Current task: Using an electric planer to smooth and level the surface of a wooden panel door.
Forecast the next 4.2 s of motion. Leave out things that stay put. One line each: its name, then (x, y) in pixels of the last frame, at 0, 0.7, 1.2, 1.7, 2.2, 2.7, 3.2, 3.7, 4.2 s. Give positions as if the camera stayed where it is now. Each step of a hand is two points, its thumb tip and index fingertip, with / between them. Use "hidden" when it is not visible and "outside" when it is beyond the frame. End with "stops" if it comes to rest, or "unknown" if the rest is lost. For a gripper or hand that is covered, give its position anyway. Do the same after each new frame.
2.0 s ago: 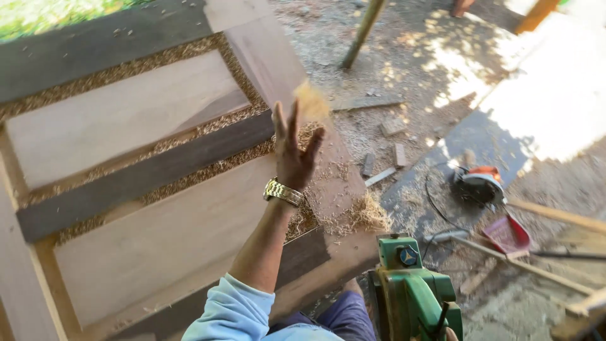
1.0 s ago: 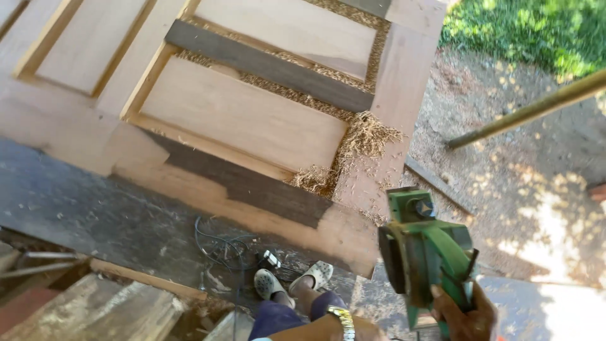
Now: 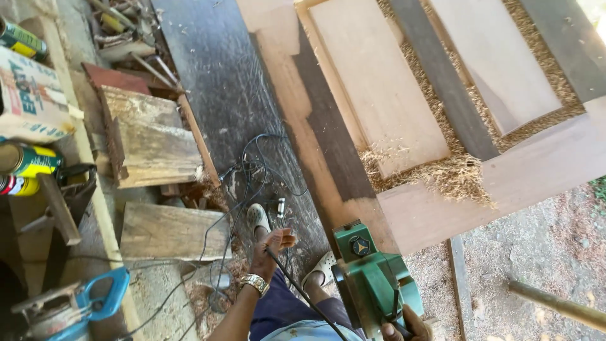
green electric planer: (377, 284) (368, 299) (359, 282) (351, 258) (338, 222) (325, 191) (314, 162) (315, 142) (306, 128)
black power cord: (298, 289) (283, 305) (274, 300) (284, 272) (315, 233) (300, 200) (287, 174) (288, 153) (245, 165)
left hand: (277, 230)/(289, 229) (258, 263)/(266, 265) (249, 259)/(259, 259) (281, 226)/(282, 229) (328, 199)/(313, 178) (312, 165)/(298, 147) (298, 132)/(288, 116) (297, 112)/(287, 93) (243, 122)/(237, 115)
right hand: (387, 321)/(394, 303) outside/(380, 323) (362, 321)/(372, 303) (351, 293)/(362, 276) (338, 258)/(352, 245) (319, 226)/(335, 217) (308, 197)/(324, 189) (312, 177)/(328, 169) (305, 148)/(314, 151)

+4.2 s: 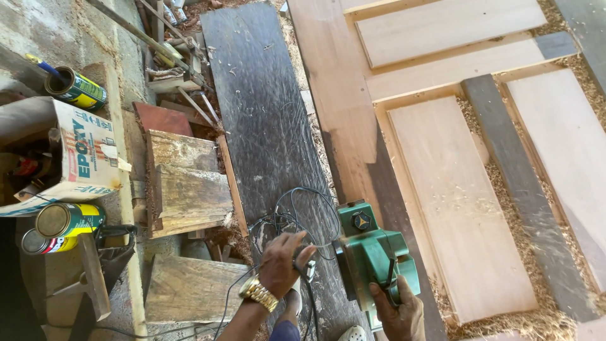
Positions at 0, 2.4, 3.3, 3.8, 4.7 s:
green electric planer: (375, 260) (345, 94) outside outside outside
black power cord: (310, 296) hidden outside outside outside
right hand: (375, 285)/(382, 286) (348, 79)/(349, 93) outside outside outside

